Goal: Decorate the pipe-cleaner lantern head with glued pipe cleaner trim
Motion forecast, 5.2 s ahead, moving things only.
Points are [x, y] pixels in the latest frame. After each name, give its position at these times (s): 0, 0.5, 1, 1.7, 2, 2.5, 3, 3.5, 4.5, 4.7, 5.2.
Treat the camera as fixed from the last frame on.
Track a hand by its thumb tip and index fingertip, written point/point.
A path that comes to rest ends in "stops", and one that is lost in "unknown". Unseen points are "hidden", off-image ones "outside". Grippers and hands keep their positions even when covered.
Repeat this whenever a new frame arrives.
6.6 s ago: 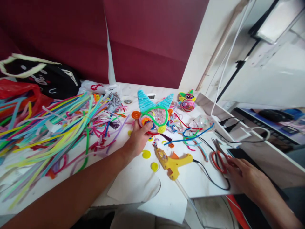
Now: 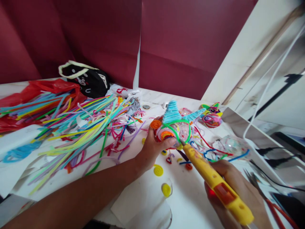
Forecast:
yellow hot glue gun: hidden hidden [220, 192] [187, 200] stops
blue pipe cleaner: [217, 160] [217, 160] [217, 160] [217, 160] [217, 160] [202, 154] [186, 135] [180, 133] [172, 131] hidden hidden
left hand: [176, 139]/[164, 118] [175, 137]/[163, 117] [172, 132]/[162, 117] [171, 132]/[162, 117] [173, 134]/[163, 117] [173, 137]/[163, 118] [177, 142]/[161, 116] [178, 142]/[160, 116] [171, 134]/[163, 117] [170, 132]/[164, 116] [169, 130]/[164, 120]

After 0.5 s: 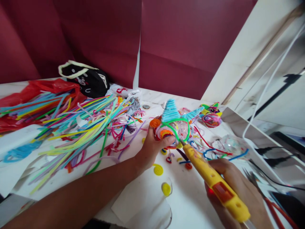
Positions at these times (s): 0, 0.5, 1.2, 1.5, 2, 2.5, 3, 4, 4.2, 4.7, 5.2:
yellow hot glue gun: hidden [219, 191] [187, 199] stops
blue pipe cleaner: [217, 160] [217, 160] [217, 160] [217, 160] [202, 154] [186, 135] [180, 133] [172, 131] hidden hidden hidden
left hand: [175, 137]/[163, 117] [172, 132]/[162, 117] [171, 132]/[162, 117] [173, 133]/[163, 117] [173, 137]/[163, 118] [177, 141]/[161, 116] [178, 142]/[160, 116] [171, 133]/[163, 117] [170, 131]/[164, 116] [169, 130]/[164, 119] [168, 130]/[165, 125]

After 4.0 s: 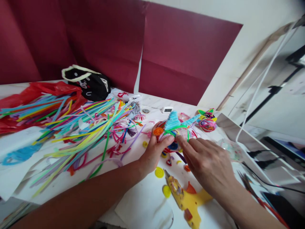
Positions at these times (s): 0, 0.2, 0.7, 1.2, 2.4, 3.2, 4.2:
pipe-cleaner lantern head with light blue ears: [175, 132] [174, 132] [173, 132] [171, 133] [171, 136] [172, 137] [174, 138]
blue pipe cleaner: [174, 134] hidden hidden hidden [175, 144] [174, 143] [176, 146]
left hand: [173, 136]/[165, 121] [172, 134]/[166, 121] [171, 133]/[166, 123] [170, 133]/[166, 129] [171, 134]/[170, 131] [170, 133]/[166, 132] [172, 135]/[170, 135]
right hand: [186, 146]/[178, 138] [184, 146]/[177, 138] [183, 146]/[175, 138] [180, 147]/[174, 138] [182, 155]/[177, 148] [183, 156]/[176, 148] [184, 161]/[176, 153]

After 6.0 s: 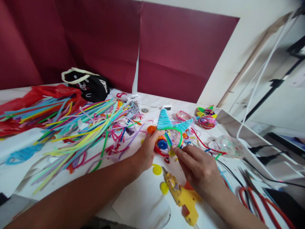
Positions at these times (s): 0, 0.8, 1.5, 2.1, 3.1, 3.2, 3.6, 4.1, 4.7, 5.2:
blue pipe cleaner: [170, 141] [169, 142] [170, 142] [172, 141] [206, 166] [211, 170] [234, 187] [235, 186] [232, 175] [230, 162]
left hand: [165, 131]/[165, 130] [165, 131]/[166, 133] [166, 129]/[168, 130] [168, 131]/[165, 128] [174, 137]/[163, 129] stops
right hand: [179, 155]/[172, 151] [178, 157]/[172, 152] [179, 156]/[173, 151] [180, 154]/[174, 149] [180, 156]/[173, 147] [180, 156]/[174, 148] [181, 156]/[174, 148] [185, 153]/[176, 146] [186, 151]/[176, 147] [188, 151]/[177, 147]

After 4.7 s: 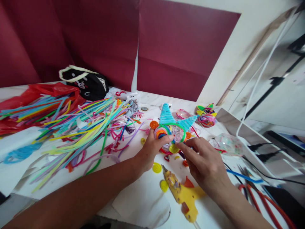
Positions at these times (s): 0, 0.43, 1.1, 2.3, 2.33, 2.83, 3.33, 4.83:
blue pipe cleaner: [233, 172] [230, 160] [230, 158] [186, 145] [186, 145] [227, 147] [227, 147] [200, 151]
right hand: [186, 149]/[175, 145] [188, 149]/[177, 146] [188, 150]/[177, 145] [186, 147]/[183, 144] stops

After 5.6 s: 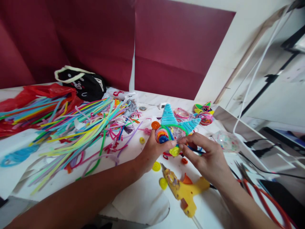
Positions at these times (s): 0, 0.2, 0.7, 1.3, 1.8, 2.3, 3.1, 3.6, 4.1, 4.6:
blue pipe cleaner: [197, 150] [197, 150] [199, 151] [201, 150] [200, 150] [199, 150] [181, 146] [198, 148] [200, 151] [187, 142]
right hand: [182, 145]/[178, 145] [182, 145]/[178, 144] [182, 143]/[184, 147] [184, 144]/[185, 148] [185, 145]/[187, 149] [186, 146]/[187, 148] [185, 145]/[187, 149] [184, 144]/[186, 148] [185, 146]/[184, 147] [188, 142]/[189, 143]

